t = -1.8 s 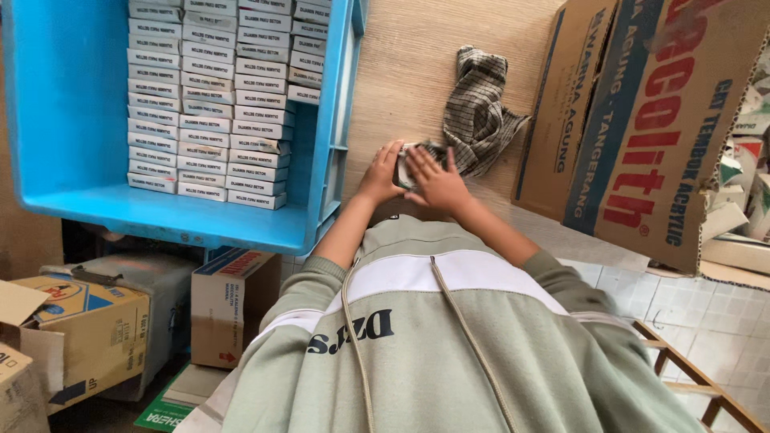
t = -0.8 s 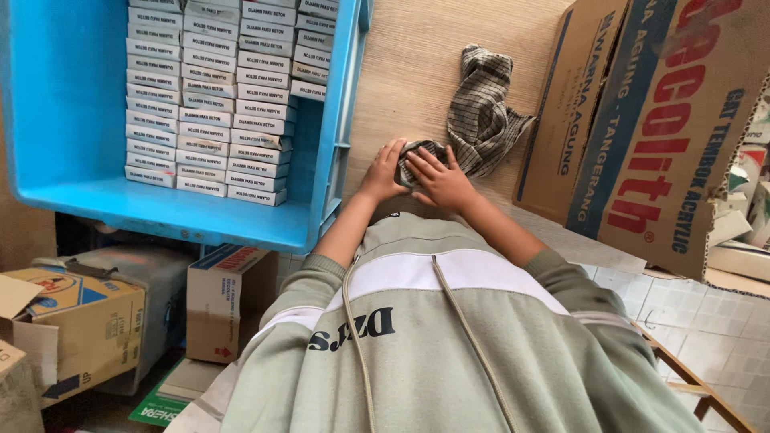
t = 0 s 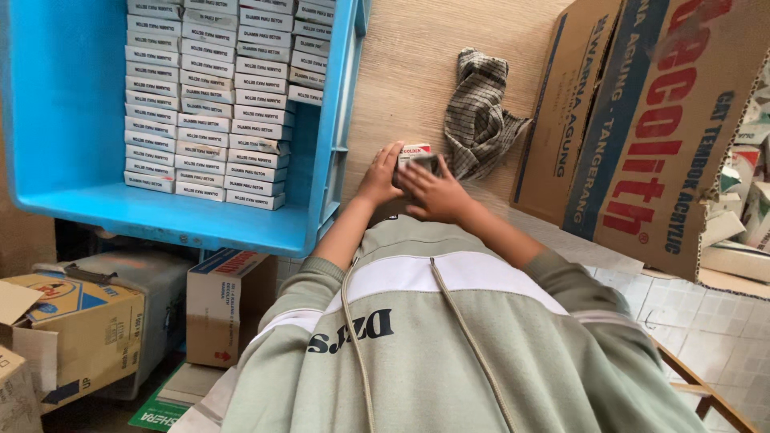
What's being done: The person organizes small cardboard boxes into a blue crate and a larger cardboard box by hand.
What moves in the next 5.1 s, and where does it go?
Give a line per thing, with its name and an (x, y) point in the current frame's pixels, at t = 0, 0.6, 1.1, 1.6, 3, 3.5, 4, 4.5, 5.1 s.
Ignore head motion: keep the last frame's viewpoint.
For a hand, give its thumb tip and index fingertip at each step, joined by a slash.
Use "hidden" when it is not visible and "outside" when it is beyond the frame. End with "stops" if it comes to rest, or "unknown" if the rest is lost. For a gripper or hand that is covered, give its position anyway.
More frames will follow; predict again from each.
left hand: (414, 195)/(413, 133) (416, 201)/(415, 133) (431, 199)/(431, 129) (429, 202)/(438, 131) (437, 198)/(432, 128) (415, 207)/(418, 132) (410, 201)/(414, 137) (405, 202)/(406, 140) (402, 203)/(405, 139)
right hand: (396, 212)/(384, 174) (409, 177)/(403, 142) (463, 165)/(459, 146) (410, 204)/(400, 173) (411, 203)/(399, 179) (461, 157)/(460, 139) (393, 195)/(396, 147) (391, 204)/(386, 161) (406, 218)/(386, 190)

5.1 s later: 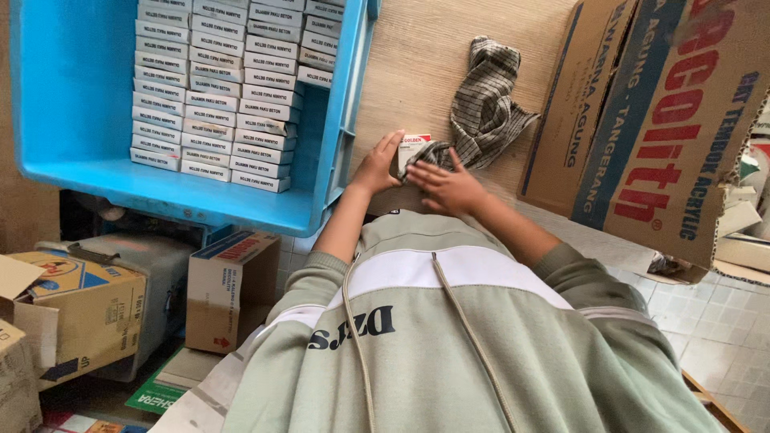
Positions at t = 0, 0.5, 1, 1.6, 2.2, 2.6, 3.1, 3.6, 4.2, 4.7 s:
gray plaid cloth: (484, 113) (484, 110) (486, 110) (487, 112) (488, 109) (501, 115) (499, 117) (496, 114) (502, 115) (493, 123)
left hand: (408, 190)/(415, 124) (412, 189)/(414, 120) (411, 196)/(417, 126) (415, 191)/(419, 126) (415, 195)/(418, 127) (425, 193)/(433, 127) (434, 191)/(442, 120) (439, 187)/(437, 115) (425, 199)/(430, 129) (424, 192)/(425, 125)
right hand: (412, 206)/(393, 176) (388, 180)/(386, 136) (404, 204)/(405, 159) (393, 208)/(381, 168) (400, 184)/(392, 143) (454, 165)/(450, 144) (414, 194)/(406, 160) (414, 203)/(404, 171) (464, 145)/(461, 126) (402, 188)/(404, 148)

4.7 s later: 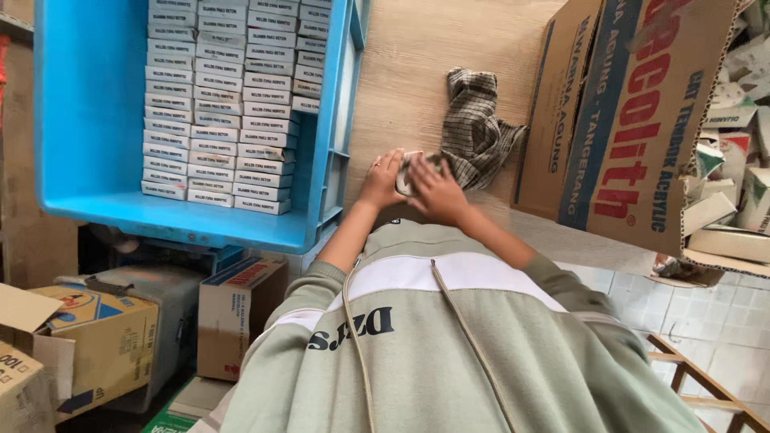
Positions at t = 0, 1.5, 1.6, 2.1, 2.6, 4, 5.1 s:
small white and red nail box: (409, 172) (281, 126) (282, 125) (289, 112) (300, 113) stops
left hand: (417, 205)/(413, 141) (273, 128)/(276, 114) (270, 119)/(278, 109) (280, 120)/(283, 94) (278, 83)/(276, 89) (292, 123)/(306, 48) outside
right hand: (394, 202)/(394, 164) (293, 123)/(297, 125) (296, 122)/(300, 122) (298, 107)/(304, 106) (305, 127)/(313, 120) (307, 121)/(290, 96) outside

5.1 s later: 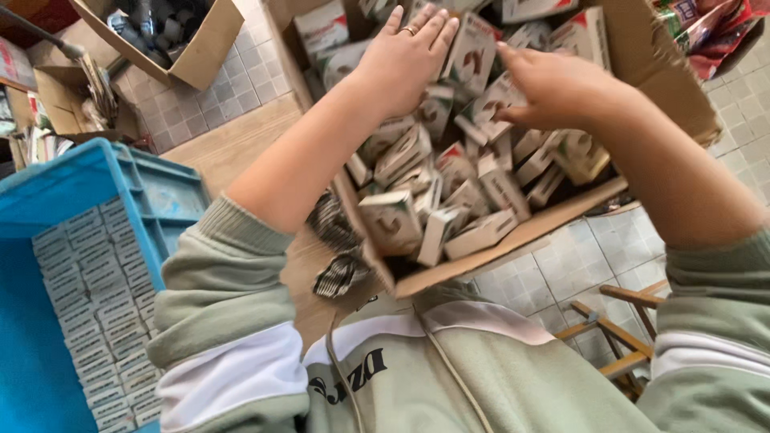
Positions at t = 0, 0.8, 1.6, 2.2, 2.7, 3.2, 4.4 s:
gray plaid cloth: (336, 247) (336, 247) (336, 247) (337, 234) (327, 236) stops
small white and red nail box: (470, 55) (473, 46) (278, 297) (292, 296) (297, 290) (295, 293) (291, 292)
left hand: (421, 83)/(458, 24) (448, 66)/outside (298, 330)/(246, 273) (309, 320)/(273, 279) (318, 314)/(281, 271) stops
right hand: (498, 123)/(501, 47) (471, 99)/outside (333, 319)/(267, 262) (326, 288)/(301, 273) (297, 323)/(278, 276) (302, 329)/(276, 291) (285, 325)/(267, 292)

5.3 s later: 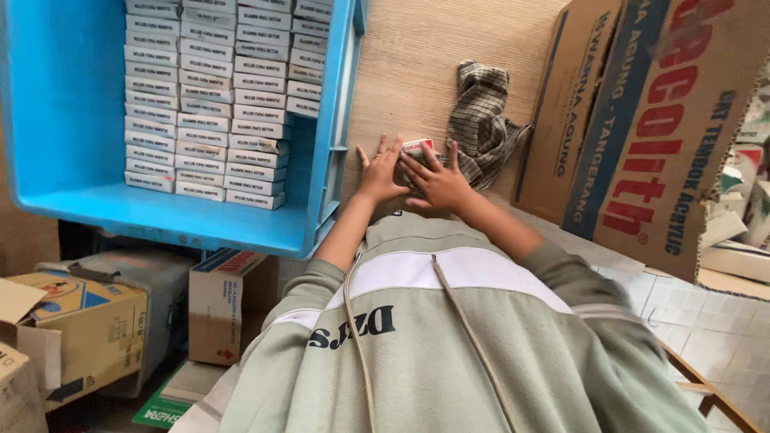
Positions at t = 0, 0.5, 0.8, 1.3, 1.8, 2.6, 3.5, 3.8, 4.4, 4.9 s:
left hand: (419, 198)/(409, 130) (423, 207)/(426, 142) (422, 201)/(427, 141) (426, 201)/(427, 140) (429, 203)/(427, 139) (435, 199)/(437, 129) (436, 196)/(435, 129) (431, 201)/(436, 128) (414, 199)/(419, 137) (416, 201)/(419, 137)
right hand: (398, 205)/(388, 162) (402, 200)/(398, 162) (415, 183)/(420, 141) (411, 204)/(405, 164) (407, 196)/(408, 151) (423, 195)/(409, 167) (415, 181)/(412, 143) (437, 191)/(426, 178) (400, 201)/(402, 154) (400, 196)/(405, 146)

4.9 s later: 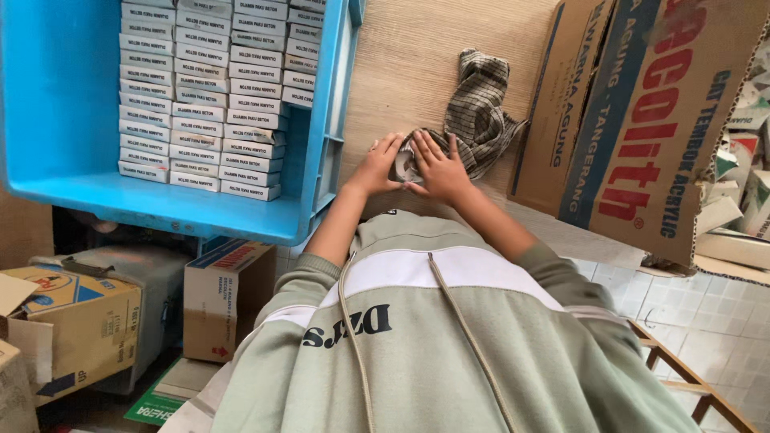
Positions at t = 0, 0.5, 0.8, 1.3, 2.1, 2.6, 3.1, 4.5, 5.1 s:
gray plaid cloth: (479, 117) (475, 117) (474, 115) (474, 115) (475, 116) (474, 116) (490, 116) (497, 113) (492, 119)
left hand: (411, 193)/(414, 128) (410, 193)/(411, 122) (415, 195)/(410, 122) (416, 194)/(403, 115) (410, 196)/(409, 120) (408, 196)/(408, 121) (418, 189)/(407, 114) (420, 204)/(429, 120) (410, 195)/(408, 131)
right hand: (394, 187)/(400, 136) (391, 191)/(391, 145) (388, 189)/(379, 149) (385, 183)/(381, 139) (390, 192)/(396, 139) (417, 203)/(393, 171) (449, 153)/(445, 132) (463, 133)/(461, 130) (405, 199)/(405, 156)

